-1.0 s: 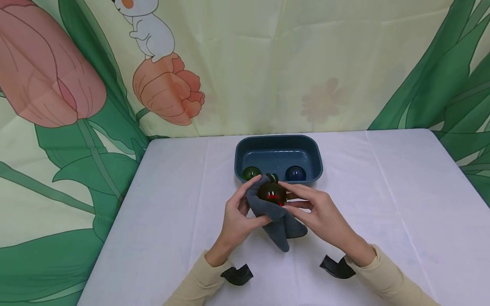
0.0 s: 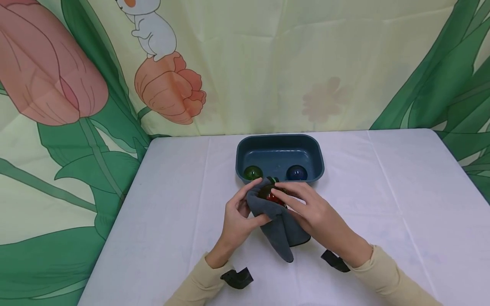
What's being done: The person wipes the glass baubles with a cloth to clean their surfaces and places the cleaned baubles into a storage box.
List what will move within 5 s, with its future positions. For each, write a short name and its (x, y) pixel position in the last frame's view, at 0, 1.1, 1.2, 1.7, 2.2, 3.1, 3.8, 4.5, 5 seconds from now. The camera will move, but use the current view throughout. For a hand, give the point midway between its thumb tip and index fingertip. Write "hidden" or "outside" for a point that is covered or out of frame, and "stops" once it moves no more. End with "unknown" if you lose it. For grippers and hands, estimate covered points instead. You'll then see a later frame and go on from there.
red glass bauble: (272, 197) (274, 196) (274, 196) (275, 197) (274, 197) (275, 198) (275, 196) (280, 191) (287, 176)
dark gray cleaning cloth: (277, 221) (279, 220) (279, 221) (279, 221) (279, 220) (278, 221) (278, 220) (279, 214) (277, 206)
right hand: (282, 202) (288, 198) (288, 198) (287, 204) (288, 200) (287, 201) (285, 206) (287, 194) (294, 178)

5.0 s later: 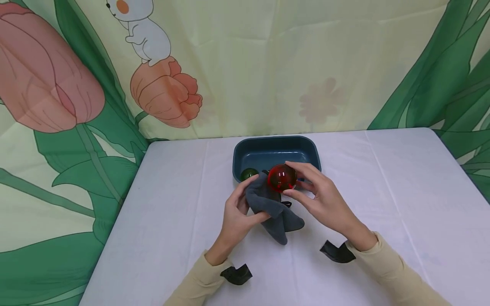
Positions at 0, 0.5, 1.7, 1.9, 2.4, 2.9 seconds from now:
red glass bauble: (282, 178) (278, 165) (274, 170) stops
dark gray cleaning cloth: (272, 209) (273, 210) (263, 212) (259, 214) (256, 219) (255, 221)
left hand: (268, 193) (268, 193) (249, 203) (243, 206) (237, 213) (236, 220)
right hand: (288, 181) (282, 165) (272, 170) stops

